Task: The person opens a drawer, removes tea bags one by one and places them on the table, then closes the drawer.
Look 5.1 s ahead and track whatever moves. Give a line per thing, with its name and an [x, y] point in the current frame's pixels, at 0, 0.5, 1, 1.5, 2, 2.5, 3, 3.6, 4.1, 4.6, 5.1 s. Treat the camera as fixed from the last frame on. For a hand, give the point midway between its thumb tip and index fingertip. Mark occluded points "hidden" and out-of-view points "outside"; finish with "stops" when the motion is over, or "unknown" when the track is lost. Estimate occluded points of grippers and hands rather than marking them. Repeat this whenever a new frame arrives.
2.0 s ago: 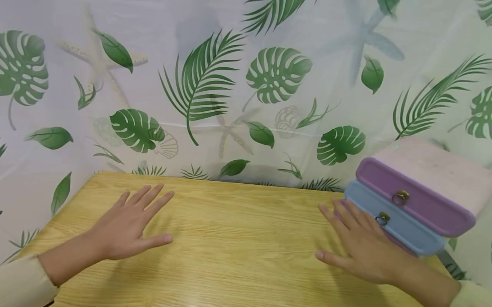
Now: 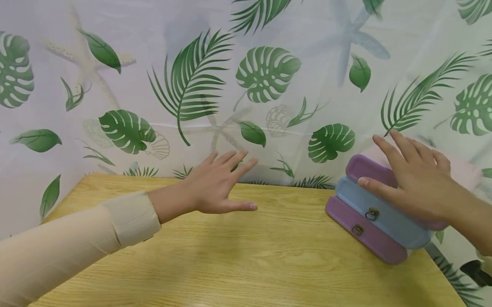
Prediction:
pink three-drawer plastic organizer: [400, 198] [400, 198] [400, 198] [400, 198] [400, 198] [400, 198] [400, 198] [401, 192] [397, 196] [393, 196] [384, 196]
purple drawer with ring pull: [392, 190] [392, 190] [392, 190] [392, 190] [392, 190] [392, 190] [392, 190] [395, 189] [390, 195] [386, 195] [376, 195]
left hand: [263, 179] [286, 171] [312, 166] [335, 167] [357, 166] [379, 163] [387, 162] [383, 161] unknown
right hand: [365, 157] [394, 144] [413, 140] [424, 136] [427, 131] [430, 126] [426, 133] [427, 152] [430, 157] [427, 156] [416, 154]

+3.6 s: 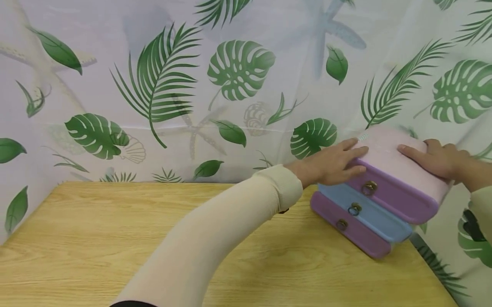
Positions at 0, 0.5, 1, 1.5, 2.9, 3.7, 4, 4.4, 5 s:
pink three-drawer plastic organizer: [381, 189] [379, 193] [373, 194] [364, 194] [325, 196] [313, 197] [307, 198] [304, 199] [299, 200]
purple drawer with ring pull: [377, 186] [374, 191] [368, 192] [359, 192] [318, 196] [306, 199] [300, 201] [295, 201] [290, 204]
right hand: [411, 145] [414, 151] [410, 150] [399, 149] [359, 148] [344, 147] [338, 147] [335, 148] [332, 149]

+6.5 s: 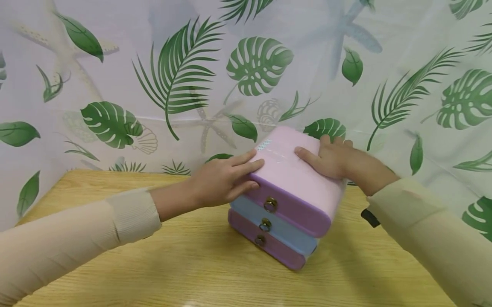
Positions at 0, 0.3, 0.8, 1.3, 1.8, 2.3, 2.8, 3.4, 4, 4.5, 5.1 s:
pink three-drawer plastic organizer: [284, 198] [275, 196] [261, 195] [240, 193] [232, 191] [233, 190] [231, 190] [232, 188] [234, 187] [237, 180] [237, 179]
purple drawer with ring pull: [275, 204] [265, 203] [252, 204] [234, 205] [226, 204] [232, 203] [231, 202] [233, 198] [235, 196] [238, 187] [239, 186]
left hand: [266, 173] [256, 173] [241, 176] [222, 177] [215, 178] [217, 183] [209, 184] [208, 194] [210, 194] [214, 186] [214, 185]
right hand: [313, 147] [303, 144] [287, 143] [265, 140] [253, 137] [252, 138] [267, 171] [272, 195] [272, 195] [274, 190] [273, 188]

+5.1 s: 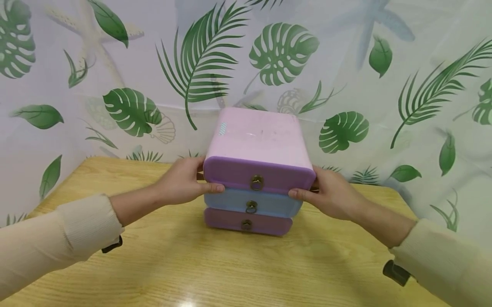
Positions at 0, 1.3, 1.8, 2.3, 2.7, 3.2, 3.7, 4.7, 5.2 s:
pink three-drawer plastic organizer: [257, 171] [258, 164] stops
purple drawer with ring pull: [258, 177] [260, 169] [261, 166] stops
left hand: [232, 176] [235, 169] [236, 168] [237, 164] [238, 165] [233, 165] [228, 151] [236, 143] [235, 143]
right hand: [294, 181] [293, 174] [294, 172] [294, 168] [295, 169] [299, 176] [305, 182] [265, 190] [266, 188]

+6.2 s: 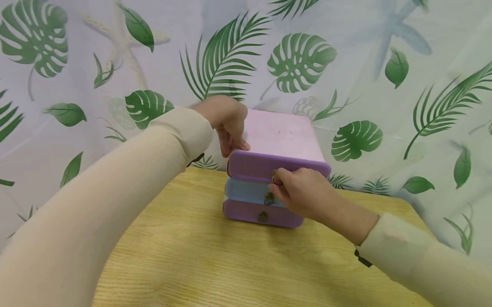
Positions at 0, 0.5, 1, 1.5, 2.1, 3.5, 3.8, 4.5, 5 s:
purple drawer with ring pull: [278, 170] [278, 171] [278, 170] [277, 173] [278, 174] [278, 176] [278, 176] [279, 178] [280, 180]
right hand: [281, 184] [280, 185] [281, 185] [281, 186] [282, 189] [283, 191] [284, 191] stops

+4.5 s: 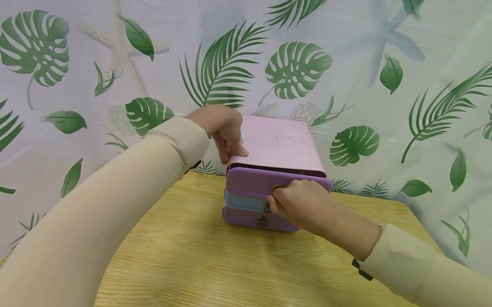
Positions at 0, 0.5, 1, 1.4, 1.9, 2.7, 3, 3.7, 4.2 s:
purple drawer with ring pull: [278, 183] [278, 185] [278, 185] [278, 186] [279, 187] [279, 192] [279, 195] [279, 198] [279, 200]
right hand: [284, 198] [285, 199] [285, 199] [285, 201] [284, 203] [284, 212] [285, 216] [285, 223] [286, 226]

